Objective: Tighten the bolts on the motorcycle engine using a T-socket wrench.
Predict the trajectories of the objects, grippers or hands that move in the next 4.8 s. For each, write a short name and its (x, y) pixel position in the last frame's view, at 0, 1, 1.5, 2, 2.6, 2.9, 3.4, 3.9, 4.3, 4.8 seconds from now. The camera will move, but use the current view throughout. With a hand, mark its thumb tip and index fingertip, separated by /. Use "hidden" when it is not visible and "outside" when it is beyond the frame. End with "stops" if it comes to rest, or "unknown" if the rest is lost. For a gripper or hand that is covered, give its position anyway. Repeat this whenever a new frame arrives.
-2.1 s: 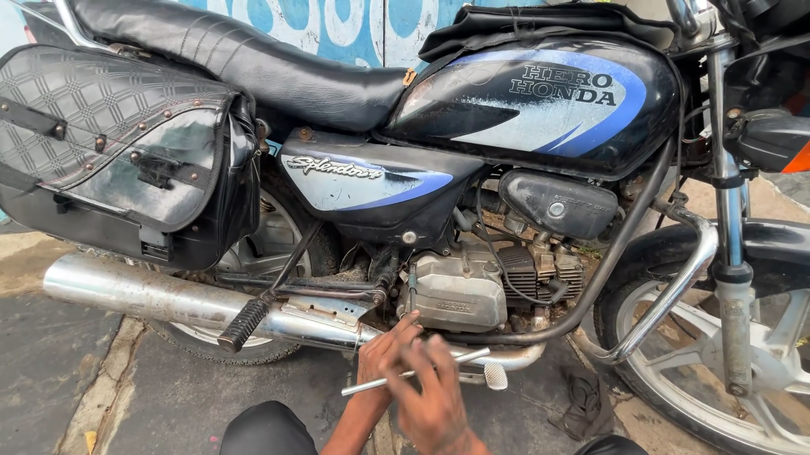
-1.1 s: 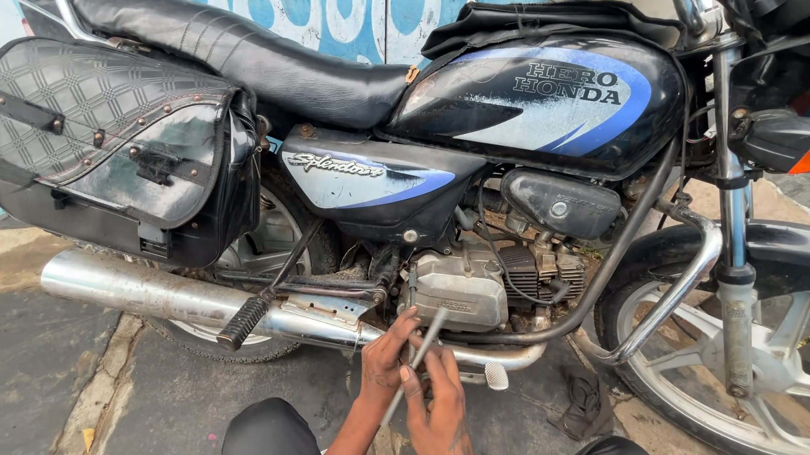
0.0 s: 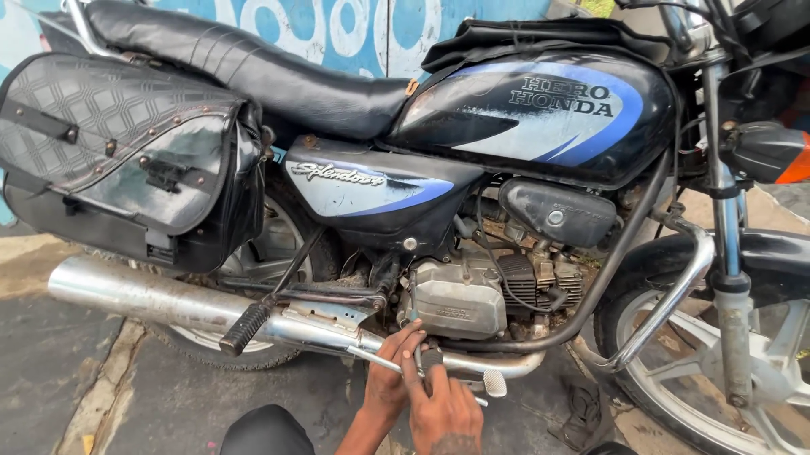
metal T-socket wrench: (419, 359) (417, 353) (418, 356) (419, 346) (419, 349) (424, 346) (418, 348) (422, 346) (411, 343) (424, 340)
left hand: (424, 347)/(420, 332) (418, 341)/(417, 325) (415, 348)/(418, 323) (410, 388)/(420, 369) (415, 392)/(414, 368) (433, 385)/(420, 373) (433, 368)/(423, 382) (442, 377)/(423, 386) (425, 369)/(407, 363) (425, 410)/(431, 382)
right hand: (424, 394)/(405, 348) (410, 377)/(433, 366) (407, 377)/(436, 344) (418, 379)/(409, 349) (425, 316)/(405, 327) (429, 314)/(410, 320) (425, 333)/(416, 349) (422, 308)/(412, 323) (411, 307)/(396, 318) (423, 303)/(411, 311)

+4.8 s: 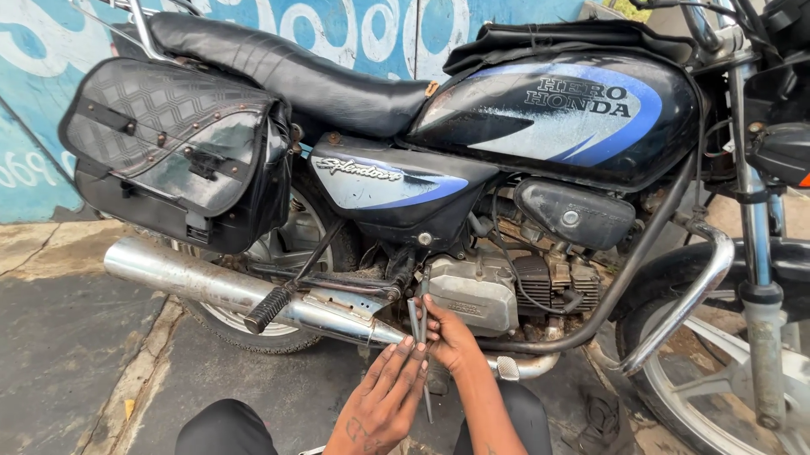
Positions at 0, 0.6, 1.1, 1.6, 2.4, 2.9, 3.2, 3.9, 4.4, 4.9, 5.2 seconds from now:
metal T-socket wrench: (423, 329) (421, 336) (420, 338) (419, 330) (420, 330) (433, 299) (416, 327) (413, 328) (417, 332) (419, 331) (416, 326)
left hand: (414, 392)/(423, 366) (416, 388)/(418, 364) (424, 377)/(407, 361) (421, 365)/(412, 369) (419, 369)/(418, 350) (409, 344)/(410, 333) (411, 363)/(406, 341) (412, 365)/(411, 330) (414, 376)/(412, 345) (424, 372)/(405, 351) (424, 355)/(413, 373)
right hand: (428, 296)/(415, 302) (424, 298)/(416, 308) (423, 297)/(415, 306) (421, 299)/(408, 307) (433, 298)/(426, 304) (444, 282)/(433, 289) (430, 298)/(419, 297) (421, 303)/(408, 308) stops

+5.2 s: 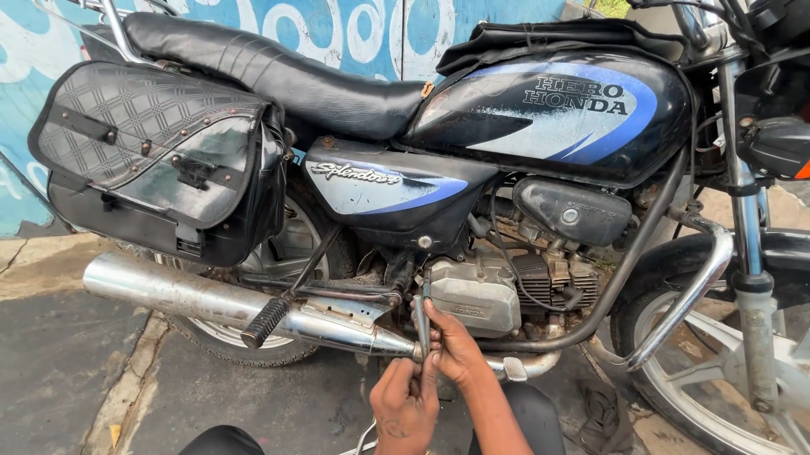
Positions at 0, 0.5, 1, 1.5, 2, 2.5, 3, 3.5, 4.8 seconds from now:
metal T-socket wrench: (423, 329) (426, 328) (431, 337) stops
left hand: (434, 359)/(423, 377) (429, 388)/(438, 364) (429, 380)/(426, 365) (435, 380)/(439, 354) (440, 389)/(452, 358) (431, 383)/(422, 363) (429, 395)/(440, 371) (433, 389)/(443, 368) (439, 385)/(435, 362)

